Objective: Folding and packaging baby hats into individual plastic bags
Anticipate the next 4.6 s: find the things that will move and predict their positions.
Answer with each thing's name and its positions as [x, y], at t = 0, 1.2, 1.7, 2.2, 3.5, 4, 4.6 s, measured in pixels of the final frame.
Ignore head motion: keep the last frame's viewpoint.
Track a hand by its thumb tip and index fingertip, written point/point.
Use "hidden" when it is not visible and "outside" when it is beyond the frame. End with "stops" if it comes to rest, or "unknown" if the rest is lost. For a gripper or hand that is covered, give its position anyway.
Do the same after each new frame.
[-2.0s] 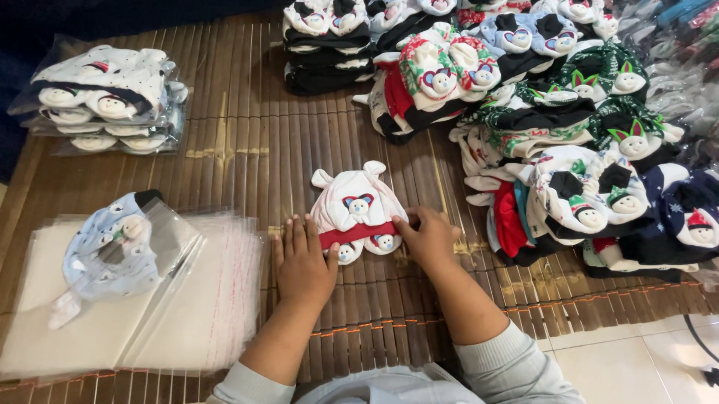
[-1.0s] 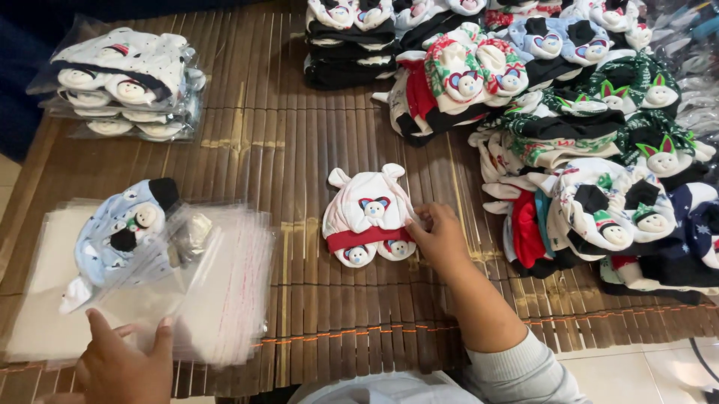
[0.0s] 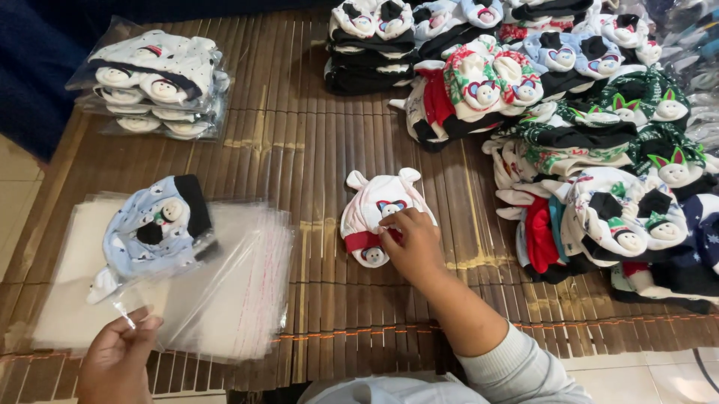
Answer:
white baby hat set with red brim: [385, 217] [389, 220] [389, 220] [389, 220] [378, 220] [410, 223] [438, 218]
clear plastic bag: [174, 281] [174, 284] [179, 280] [205, 279] [327, 266] [334, 257] [345, 235]
left hand: [153, 328]/[147, 315] [200, 318]/[199, 308] [209, 286]/[231, 263] [200, 280]/[217, 258] [316, 269]/[288, 234] [315, 262]/[304, 227] [309, 225]/[325, 197]
right hand: [384, 234]/[384, 227] [243, 265]/[242, 244] [256, 261]/[251, 262] [311, 247]/[300, 251] [410, 228]/[428, 228] [445, 223]/[458, 213] [451, 224]/[480, 208]

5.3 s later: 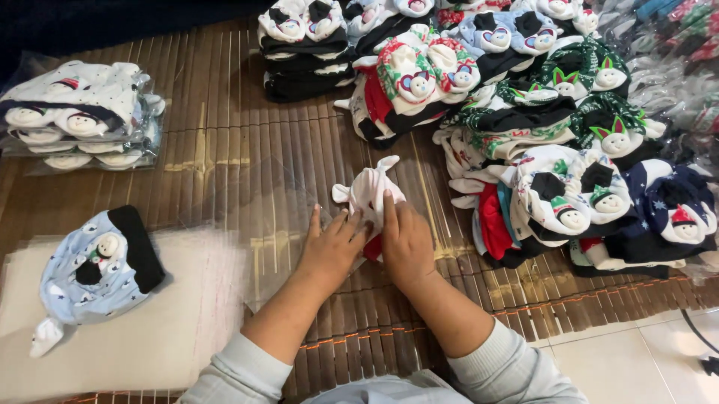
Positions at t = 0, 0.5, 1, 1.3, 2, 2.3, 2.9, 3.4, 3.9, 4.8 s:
white baby hat set with red brim: [374, 206] [375, 204] [377, 202] [379, 203] [379, 204] [377, 205] [378, 207] [378, 206] [380, 206] [401, 194]
clear plastic bag: [301, 241] [301, 241] [295, 234] [296, 235] [294, 229] [291, 228] [289, 223] [287, 221] [287, 222] [297, 213]
left hand: [357, 247]/[366, 227] [359, 240]/[357, 236] [326, 294]/[309, 264] [319, 296]/[308, 275] [318, 305]/[310, 279] [298, 302]/[327, 276] [300, 308]/[311, 285] [300, 286]/[292, 272] [289, 303]/[304, 268] [296, 276]/[317, 257]
right hand: [392, 217]/[386, 191] [370, 251]/[367, 218] [376, 238]/[378, 215] [378, 238]/[381, 215] [382, 241]/[384, 214] [383, 239]/[383, 213] [384, 242]/[385, 214] [384, 241]/[385, 213] [386, 246]/[386, 213] [413, 233]/[425, 205]

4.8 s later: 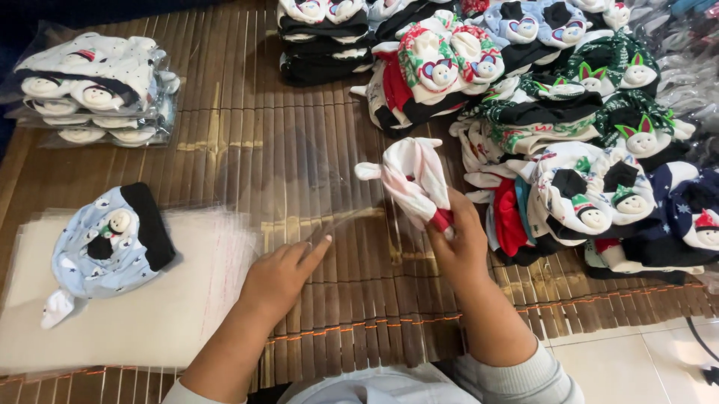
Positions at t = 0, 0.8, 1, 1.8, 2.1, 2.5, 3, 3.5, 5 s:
white baby hat set with red brim: [416, 183] [361, 248] [352, 263] [364, 238] [353, 274] [352, 284] [366, 294] [367, 255] [375, 231]
clear plastic bag: [309, 196] [297, 194] [301, 194] [303, 200] [307, 201] [306, 191] [288, 191] [276, 192] [299, 190]
left hand: [305, 259]/[326, 242] [307, 240]/[304, 221] [309, 236]/[311, 222] [330, 265]/[334, 237] [319, 252]/[321, 226] [308, 250]/[310, 225] [312, 248]/[312, 234] [299, 246]/[303, 233] [327, 252]/[347, 238]
right hand: [426, 222]/[440, 195] [389, 280]/[378, 247] [382, 286]/[368, 260] [390, 274]/[388, 237] [376, 297]/[364, 266] [390, 308]/[370, 278] [421, 315]/[394, 275] [399, 277]/[391, 246] [393, 254]/[396, 223]

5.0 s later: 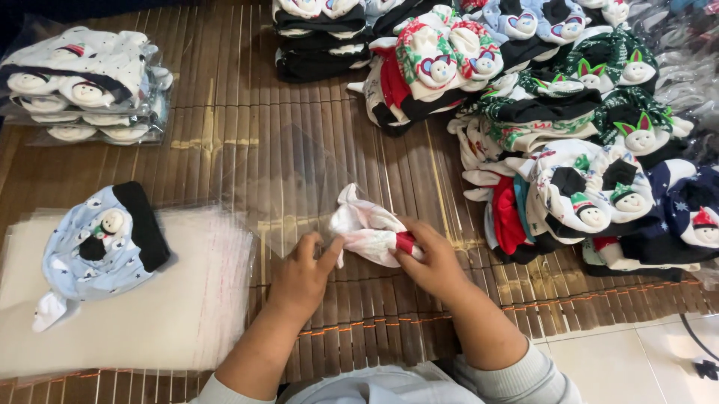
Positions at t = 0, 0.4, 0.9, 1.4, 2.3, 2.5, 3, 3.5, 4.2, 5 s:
white baby hat set with red brim: [372, 231] [365, 230] [357, 228] [352, 222] [358, 222] [355, 222] [335, 197] [330, 190] [329, 190] [332, 202]
clear plastic bag: [294, 191] [290, 185] [322, 200] [332, 211] [343, 209] [337, 209] [336, 207] [333, 203] [333, 206] [339, 228]
left hand: [324, 253]/[344, 239] [324, 245]/[327, 230] [357, 264]/[365, 234] [376, 270]/[381, 245] [376, 275]/[379, 234] [386, 277]/[392, 244] [382, 276]/[390, 240] [382, 277]/[390, 244] [368, 279]/[377, 246] [289, 239]/[272, 218]
right hand: [390, 255]/[393, 223] [377, 261]/[389, 230] [379, 269]/[392, 237] [366, 265]/[388, 227] [368, 296]/[377, 266] [365, 283]/[358, 243] [323, 236]/[330, 204] [325, 242]/[317, 209] [334, 253]/[328, 217] [394, 212]/[394, 214]

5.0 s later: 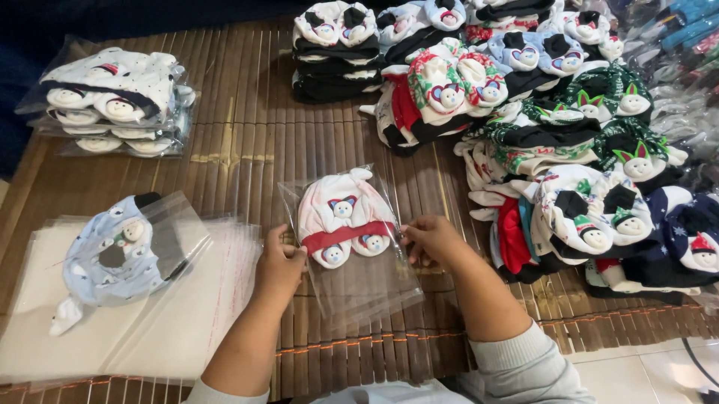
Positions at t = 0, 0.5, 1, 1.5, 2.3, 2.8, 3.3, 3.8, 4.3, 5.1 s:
white baby hat set with red brim: [345, 218] [359, 213] [362, 212] [358, 212] [364, 215] [363, 214] [365, 217] stops
clear plastic bag: [351, 242] [363, 238] [365, 241] [357, 240] [366, 243] stops
left hand: [302, 252]/[286, 231] [306, 241]/[303, 215] [356, 205]/[356, 172] [353, 204]/[352, 174] [355, 204]/[348, 176] [316, 211]/[322, 195] [320, 272]/[306, 248] [319, 267]/[311, 260] [318, 270]/[312, 260] [325, 271]/[316, 256]
right hand: [405, 229]/[404, 231] [418, 236]/[418, 238] [365, 201]/[361, 171] [361, 198]/[358, 171] [367, 200]/[363, 172] [395, 200]/[394, 188] [426, 249]/[426, 249] [425, 254]/[424, 253] [423, 259]/[423, 254] [421, 260]/[421, 256]

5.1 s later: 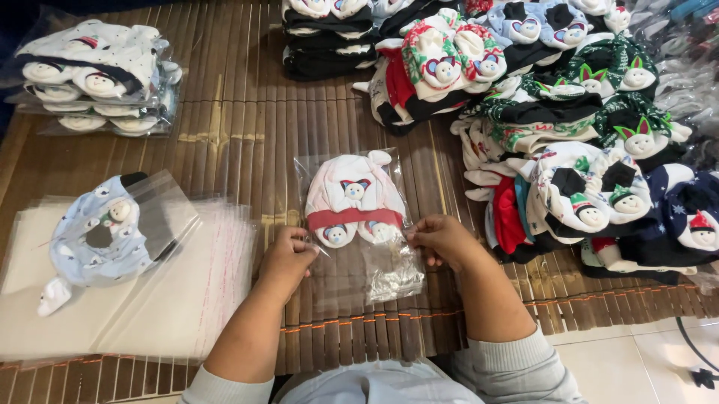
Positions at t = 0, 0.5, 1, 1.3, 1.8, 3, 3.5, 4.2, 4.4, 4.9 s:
clear plastic bag: [357, 226] [357, 218] [355, 194] [353, 193] stops
left hand: [315, 252]/[306, 237] [307, 241]/[292, 219] [294, 230]/[284, 208] [306, 239]/[301, 222] [297, 233]/[288, 206] [293, 228]/[286, 206] [296, 209]/[290, 195] [294, 197]/[278, 171] [339, 177]/[335, 145] [345, 188]/[346, 154]
right hand: [412, 239]/[412, 235] [415, 232]/[415, 227] [422, 222]/[423, 215] [411, 231]/[414, 225] [412, 230]/[412, 225] [411, 229]/[414, 230] [406, 205]/[407, 207] [394, 193]/[408, 185] [357, 177]/[366, 156] [351, 189]/[352, 157]

